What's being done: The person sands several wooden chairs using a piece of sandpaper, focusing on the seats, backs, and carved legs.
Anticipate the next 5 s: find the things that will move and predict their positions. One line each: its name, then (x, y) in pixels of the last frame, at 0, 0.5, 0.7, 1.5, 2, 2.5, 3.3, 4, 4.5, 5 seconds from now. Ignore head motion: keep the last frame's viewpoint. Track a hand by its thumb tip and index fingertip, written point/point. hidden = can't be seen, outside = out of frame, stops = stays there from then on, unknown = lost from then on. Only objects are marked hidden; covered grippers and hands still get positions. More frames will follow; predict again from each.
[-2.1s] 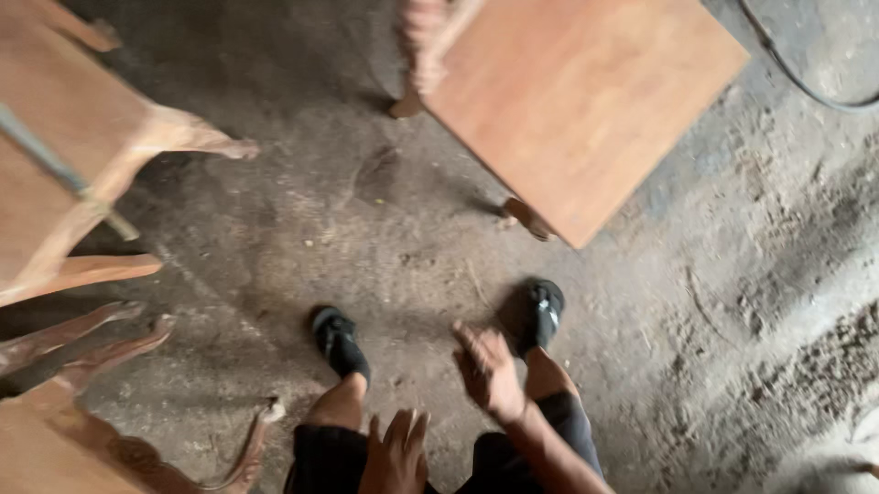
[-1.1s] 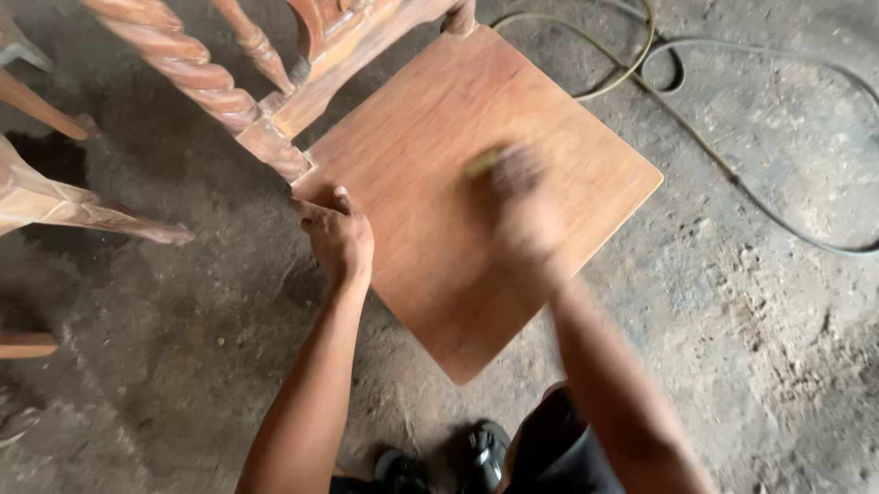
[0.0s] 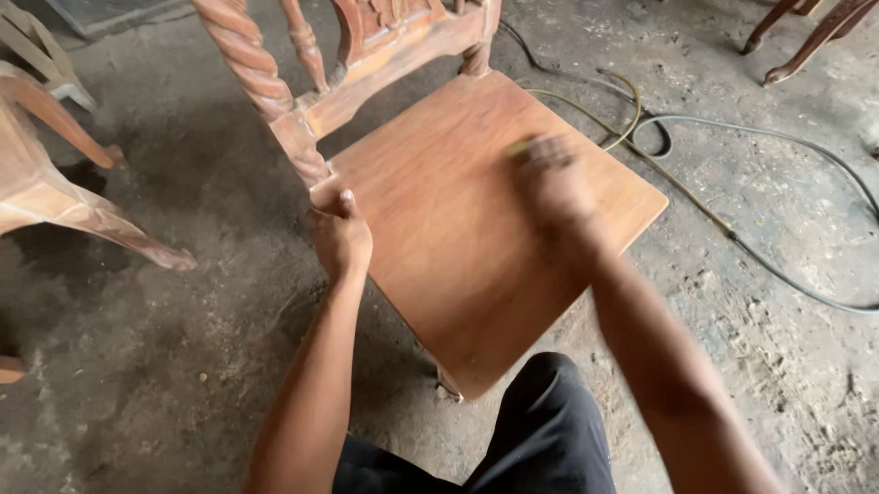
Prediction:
carved wooden chair with twisted back posts: (483, 213) (480, 196) (484, 205) (475, 200) (471, 197) (470, 209) (512, 201) (507, 116) (490, 103) (459, 103)
yellow and dark gray sandpaper: (529, 151) (365, 153) (446, 83) (390, 191) (508, 173) (617, 185) (631, 216) (548, 133) (561, 80) (381, 290)
left hand: (345, 193)/(316, 214) (340, 181)/(321, 198) (341, 186)/(323, 202) (332, 180)/(314, 200) (329, 180)/(310, 195) (347, 197)/(326, 208) (468, 347)/(489, 283) (453, 169)/(420, 176) (423, 121)/(394, 111) (399, 108)/(367, 83)
right hand: (505, 173)/(516, 130) (405, 189)/(393, 147) (411, 135)/(403, 90) (415, 188)/(397, 148) (508, 206)/(497, 164) (601, 206)/(609, 183) (620, 225)/(615, 201) (536, 175)/(536, 134) (536, 128)/(537, 94) (390, 307)/(383, 273)

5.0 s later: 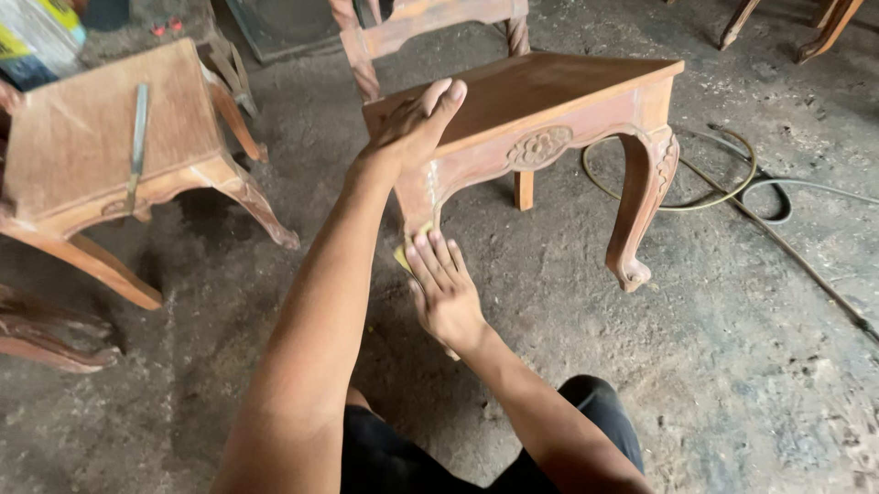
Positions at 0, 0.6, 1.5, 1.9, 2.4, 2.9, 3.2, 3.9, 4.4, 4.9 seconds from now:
carved wooden chair with twisted back posts: (515, 99) (510, 93) (526, 82) (532, 78) (531, 82) (524, 77) (528, 92) (516, 93) (499, 97) (485, 98)
yellow and dark gray sandpaper: (415, 251) (567, 150) (669, 97) (653, 93) (645, 105) (641, 110) (668, 108) (606, 154) (447, 272) (454, 344)
left hand: (454, 86)/(442, 79) (484, 102)/(435, 85) (490, 105)/(443, 92) (491, 104)/(443, 93) (493, 111)/(443, 96) (491, 112)/(440, 95) (490, 117)/(442, 102) (480, 116)/(431, 100) (475, 102)/(431, 84) (473, 112)/(442, 80)
right hand: (421, 271)/(419, 236) (528, 173)/(543, 142) (633, 113)/(649, 82) (636, 108)/(653, 86) (615, 138)/(620, 110) (615, 144)/(614, 114) (625, 133)/(617, 112) (583, 168)/(606, 145) (438, 292)/(436, 258) (455, 340)/(458, 322)

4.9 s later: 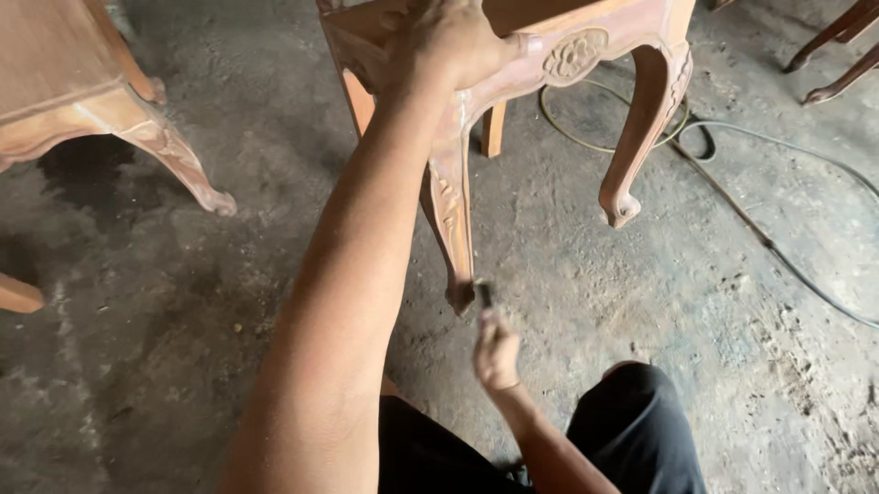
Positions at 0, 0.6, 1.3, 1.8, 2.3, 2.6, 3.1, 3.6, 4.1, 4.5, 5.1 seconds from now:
carved wooden chair with twisted back posts: (536, 21) (530, 29) (531, 85) (540, 57) (549, 33) (554, 19) (562, 1) (602, 6) (569, 58) (528, 60) (571, 33)
yellow and dark gray sandpaper: (485, 295) (489, 291) (667, 277) (493, 265) (484, 194) (450, 178) (589, 116) (524, 85) (527, 93) (467, 88) (623, 167)
left hand: (528, 36)/outside (543, 45)/outside (506, 64)/(459, 11) unknown
right hand: (487, 291)/(483, 273) (486, 301)/(490, 308) (649, 282)/(640, 257) (494, 260)/(476, 273) (501, 215)/(489, 196) (468, 199)/(447, 188) (595, 131)/(600, 126) (538, 40)/(533, 45) (670, 60)/(659, 71) (637, 91)/(641, 67) (640, 51)/(648, 25)

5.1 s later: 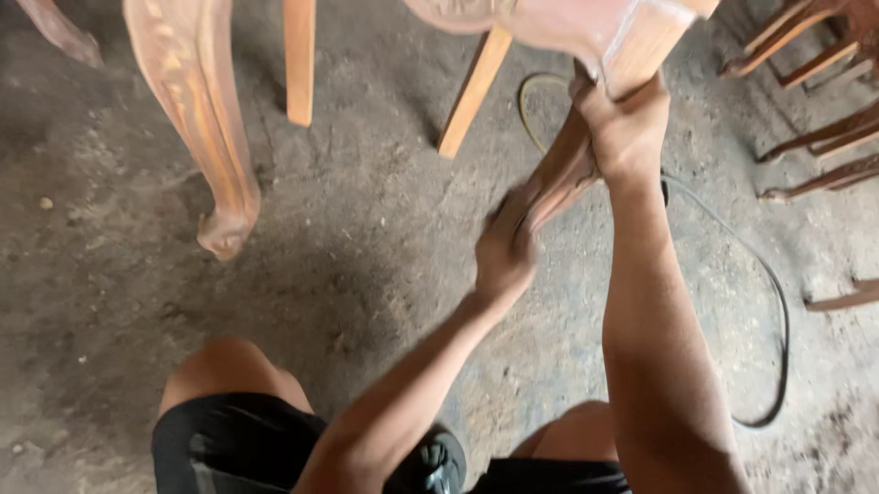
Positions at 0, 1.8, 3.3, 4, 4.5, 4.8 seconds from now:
carved wooden chair with twisted back posts: (508, 16) (524, 193) (517, 19) outside outside outside
yellow and dark gray sandpaper: (519, 220) (465, 270) (482, 287) (498, 252) (552, 125) (523, 189)
left hand: (532, 215)/(534, 187) (477, 269)/(502, 291) (487, 299)/(484, 270) (505, 242)/(505, 212) (561, 157)/(567, 145) (526, 190)/(531, 168)
right hand: (580, 79)/(604, 52) (587, 70)/(604, 82) (584, 54)/(606, 35) (584, 56)/(611, 36) (642, 51)/(604, 100) (638, 54)/(603, 105)

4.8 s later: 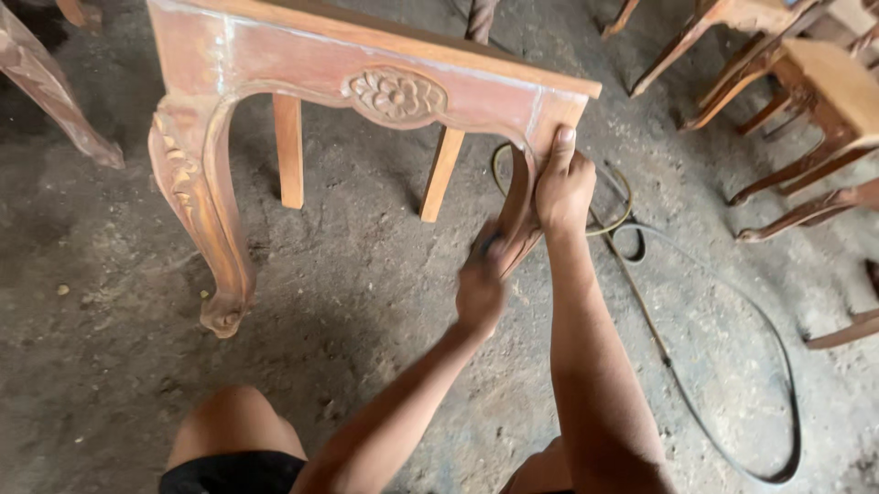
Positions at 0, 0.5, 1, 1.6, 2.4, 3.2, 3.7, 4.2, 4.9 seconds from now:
carved wooden chair with twisted back posts: (396, 71) (400, 75) (393, 78) (384, 77) (362, 67) (369, 66) (370, 61) (358, 53) (363, 53)
yellow and dark gray sandpaper: (490, 244) (518, 190) (479, 297) (438, 3) (532, 126) (460, 147) (471, 137) (435, 125) (471, 119)
left hand: (491, 246)/(496, 226) (528, 206)/(520, 178) (485, 293)/(492, 264) outside/(398, 7) (413, 28)/(379, 12) outside outside outside outside
right hand: (564, 127)/(548, 168) (569, 132)/(549, 168) (566, 128)/(545, 164) (550, 165)/(533, 177) (532, 136)/(539, 110) (449, 175)/(453, 145) (469, 151)/(470, 127) (438, 145)/(401, 98) (453, 139)/(433, 93)

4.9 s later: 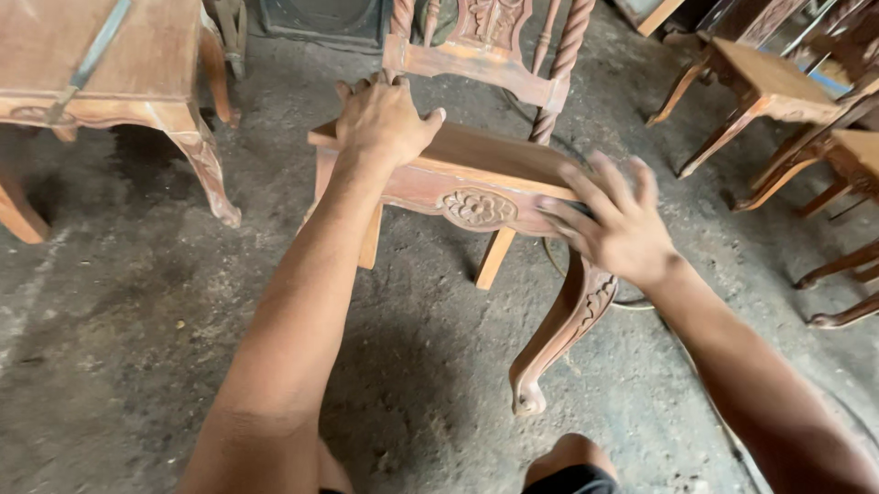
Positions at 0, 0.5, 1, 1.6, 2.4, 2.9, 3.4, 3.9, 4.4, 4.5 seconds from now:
carved wooden chair with twisted back posts: (478, 159) (474, 160) (475, 160) (479, 161) (475, 167) (480, 159) (478, 166) (474, 162) (490, 172) (480, 167)
yellow and dark gray sandpaper: (566, 215) (521, 214) (525, 221) (481, 212) (529, 225) (471, 214) (461, 218) (452, 212) (379, 192) (422, 202)
left hand: (444, 119)/(399, 87) (439, 117)/(392, 102) (439, 120)/(392, 89) (444, 126)/(391, 96) (442, 127)/(391, 103) (444, 127)/(403, 140) (439, 131)/(395, 107) (431, 84)/(417, 93) (418, 59)/(411, 88) (420, 69)/(404, 90)
right hand: (548, 228)/(538, 196) (531, 227)/(512, 207) (555, 223)/(507, 210) (534, 218)/(490, 211) (557, 205)/(506, 208) (476, 204)/(456, 190) (474, 220)/(449, 203) (444, 209)/(423, 191) (416, 207)/(378, 183) (437, 212)/(404, 190)

